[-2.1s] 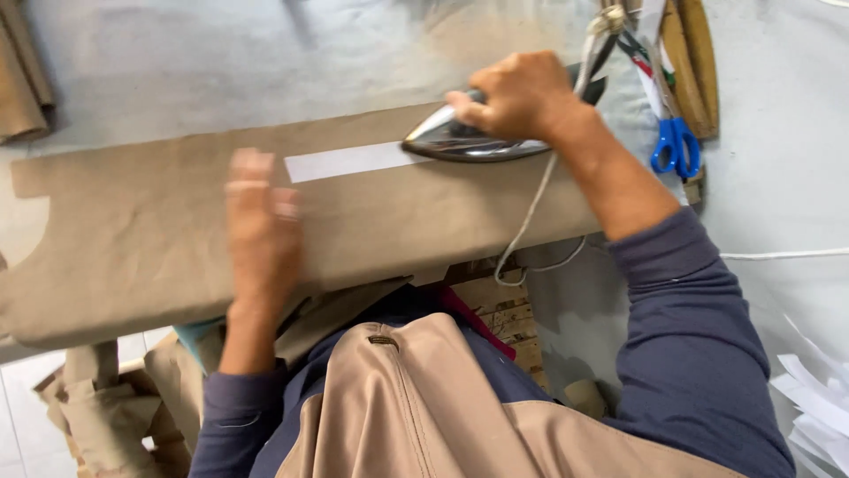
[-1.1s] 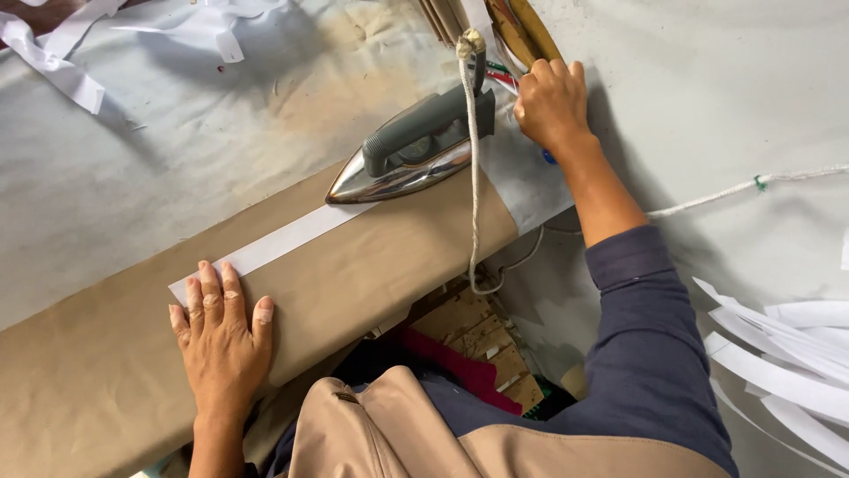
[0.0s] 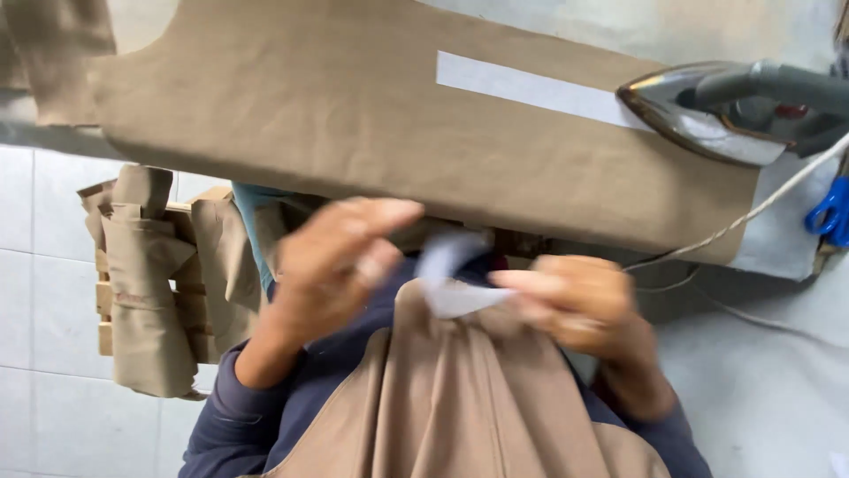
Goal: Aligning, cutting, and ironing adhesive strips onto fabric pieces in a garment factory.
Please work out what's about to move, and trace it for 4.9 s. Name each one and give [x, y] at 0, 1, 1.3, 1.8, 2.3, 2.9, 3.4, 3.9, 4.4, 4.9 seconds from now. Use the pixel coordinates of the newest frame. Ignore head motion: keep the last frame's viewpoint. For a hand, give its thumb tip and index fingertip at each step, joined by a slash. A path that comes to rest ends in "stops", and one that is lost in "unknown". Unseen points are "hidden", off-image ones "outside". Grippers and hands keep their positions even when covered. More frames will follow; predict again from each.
long white adhesive strip: [448, 281] [386, 238] [345, 181] [275, 36] [262, 30] [378, 162] [273, 59] [273, 39] stops
left hand: [398, 251]/[400, 213] [322, 272]/[321, 269] [206, 233]/[219, 227] outside [129, 3]/outside [349, 41]/[294, 22] outside outside outside/[84, 4] outside/[82, 2]
right hand: [529, 298]/[514, 286] [458, 203]/[458, 188] [493, 139]/[491, 133] [466, 86]/[476, 98] [454, 86]/[462, 97] [352, 195]/[343, 137] [475, 168]/[465, 161] [462, 89]/[471, 87] [449, 128]/[460, 88] [446, 124]/[458, 85]

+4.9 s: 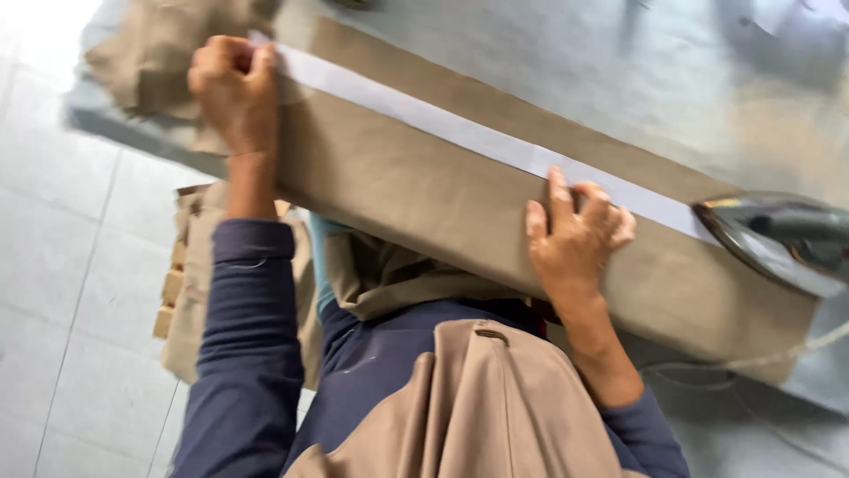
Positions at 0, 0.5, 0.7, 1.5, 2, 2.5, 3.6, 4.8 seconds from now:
steel iron with dark grey handle: [783, 239] [783, 239] [783, 239] [783, 239] [816, 248] [677, 206] [585, 180] [409, 113]
long white adhesive strip: [405, 109] [405, 108] [405, 108] [400, 100] [399, 105] [408, 107] [396, 103] [302, 64]
right hand: [536, 203]/[555, 173] [537, 204]/[553, 174] [537, 204]/[551, 174] [694, 206]/[731, 181] [810, 208]/outside [652, 180]/[708, 183] [549, 155]/[605, 153] [341, 84]/[397, 76]

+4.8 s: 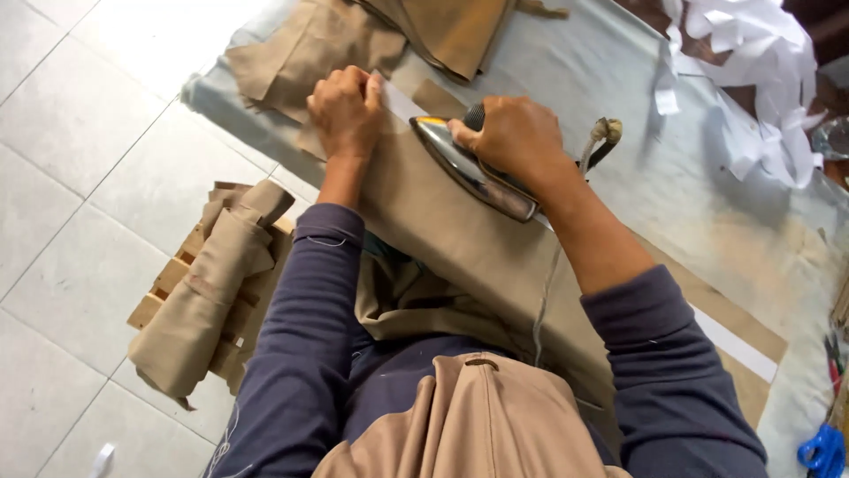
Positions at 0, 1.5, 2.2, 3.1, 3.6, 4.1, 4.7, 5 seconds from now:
steel iron with dark grey handle: [494, 162] [627, 252] stops
long white adhesive strip: [403, 106] [449, 155] [479, 165] [471, 161] [475, 167] [496, 175] stops
blue-handled scissors: [826, 445] [819, 438] [454, 273] [390, 196] [390, 186] [468, 245] outside outside
left hand: [375, 77]/[366, 86] [338, 154]/[342, 103] [380, 80]/[375, 107] [374, 79]/[379, 101] [373, 83]/[378, 102] [287, 263]/[275, 272] outside outside
right hand: [452, 127]/[490, 133] [792, 456]/[795, 464] [476, 295]/[435, 301] [398, 202]/[358, 223] [392, 195]/[359, 210] [447, 281]/[436, 279] outside [815, 440]/[810, 452]

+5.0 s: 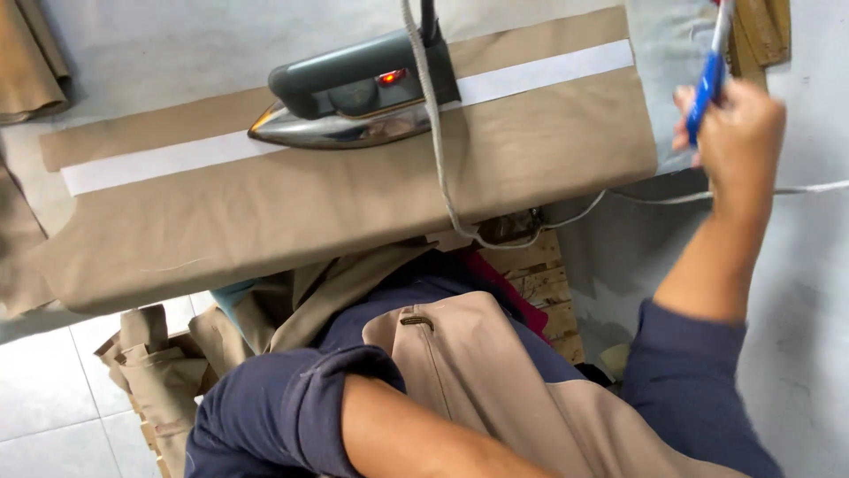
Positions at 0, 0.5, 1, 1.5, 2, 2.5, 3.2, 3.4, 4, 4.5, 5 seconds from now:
steel iron with dark grey handle: [361, 100] [361, 100] [361, 100] [182, 141] [129, 151] [123, 156] [121, 160] [108, 154] [191, 151] [378, 90] [384, 99]
blue-handled scissors: [714, 69] outside stops
left hand: [476, 374]/[501, 370] [486, 414]/[515, 401] [307, 417]/[317, 406] [289, 378]/[288, 367] [275, 358]/[286, 344] [159, 327]/[151, 322] [163, 369]/[192, 369] [202, 390]/[208, 386] [134, 360]/[116, 357] [157, 235]/[126, 207] [177, 168]/[136, 139]
right hand: [680, 93]/[682, 109] outside [299, 124]/[301, 58] [86, 163]/[119, 111] [2, 171]/[64, 121] outside/[8, 109] outside/[39, 130] outside/[44, 135] [64, 175]/[130, 133] [280, 69]/[338, 61] [307, 92]/[348, 84]

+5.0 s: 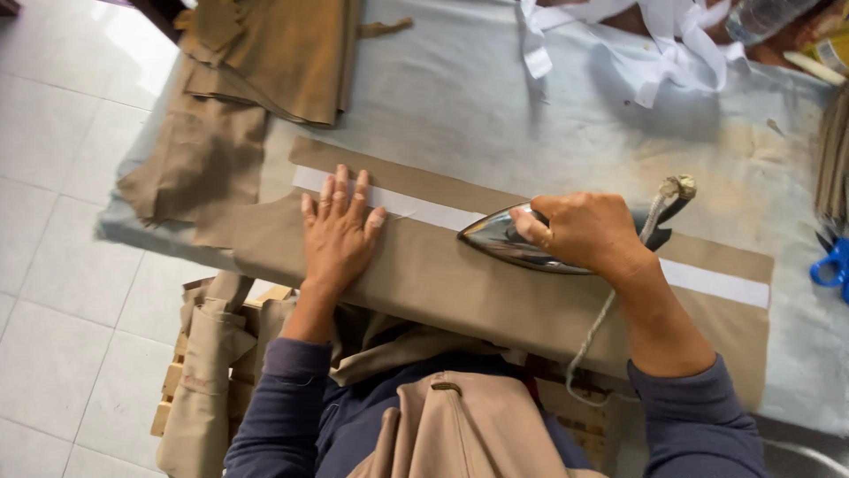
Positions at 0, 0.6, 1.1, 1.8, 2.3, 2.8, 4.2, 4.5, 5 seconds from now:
steel iron with dark grey handle: [557, 236] [666, 256] [706, 262] [752, 275] [758, 275] [732, 282] [706, 260] [713, 268] [705, 269]
crumpled khaki fabric piece: [405, 348] [405, 348] hidden hidden hidden hidden [459, 382] [481, 381] [484, 376]
left hand: [382, 208]/[365, 173] [440, 245]/[423, 201] [446, 249]/[417, 202] [436, 266]/[443, 230] [307, 229]/[254, 217] [453, 250]/[428, 206] [395, 358]/[397, 328] [430, 362]/[433, 342] [432, 366]/[416, 357]
right hand: [520, 214]/[541, 217] [647, 227]/[660, 247] [687, 237]/[694, 252] [749, 244]/[757, 274] [755, 246]/[762, 276] [724, 234]/[735, 269] [721, 209]/[725, 237] [719, 209]/[725, 241] [717, 208]/[735, 235]

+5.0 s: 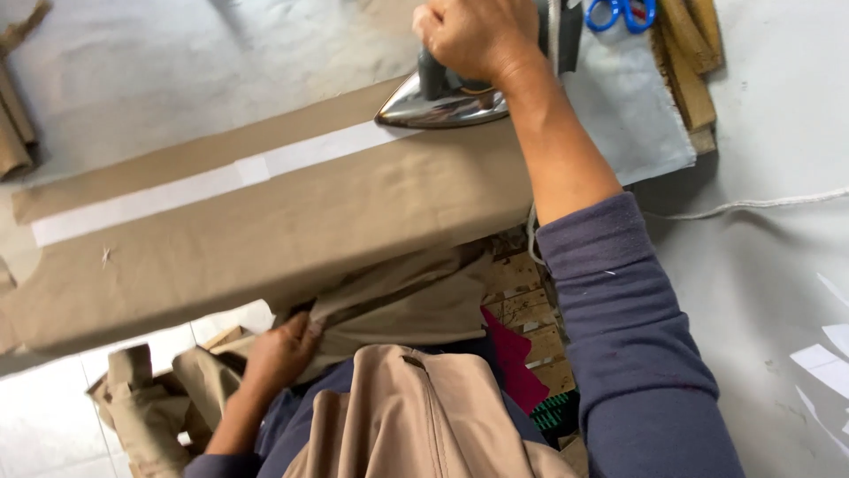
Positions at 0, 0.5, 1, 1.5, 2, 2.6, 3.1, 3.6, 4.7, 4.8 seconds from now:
steel iron with dark grey handle: [467, 82] [467, 84] [462, 85] [282, 151] [282, 148] [282, 155] [283, 156] [179, 189] [73, 222] [67, 223]
small tangle of white thread: [106, 255] [106, 255] [106, 255] [92, 268] [78, 281] hidden hidden hidden hidden hidden
left hand: [320, 326]/[310, 325] [295, 367]/[292, 361] [246, 229]/[227, 185] [115, 248]/[75, 218] [85, 275]/[65, 274] outside outside/[13, 316] [29, 346]/[48, 321] [45, 350]/[59, 317] [44, 351]/[58, 318]
right hand: [434, 13]/[464, 30] [433, 14]/[463, 23] [418, 23]/[455, 48] [217, 117]/[274, 133] [213, 120]/[268, 130] [224, 114]/[279, 140] [225, 111]/[280, 141] [86, 153]/[158, 166] outside/[53, 211] outside/[50, 213]

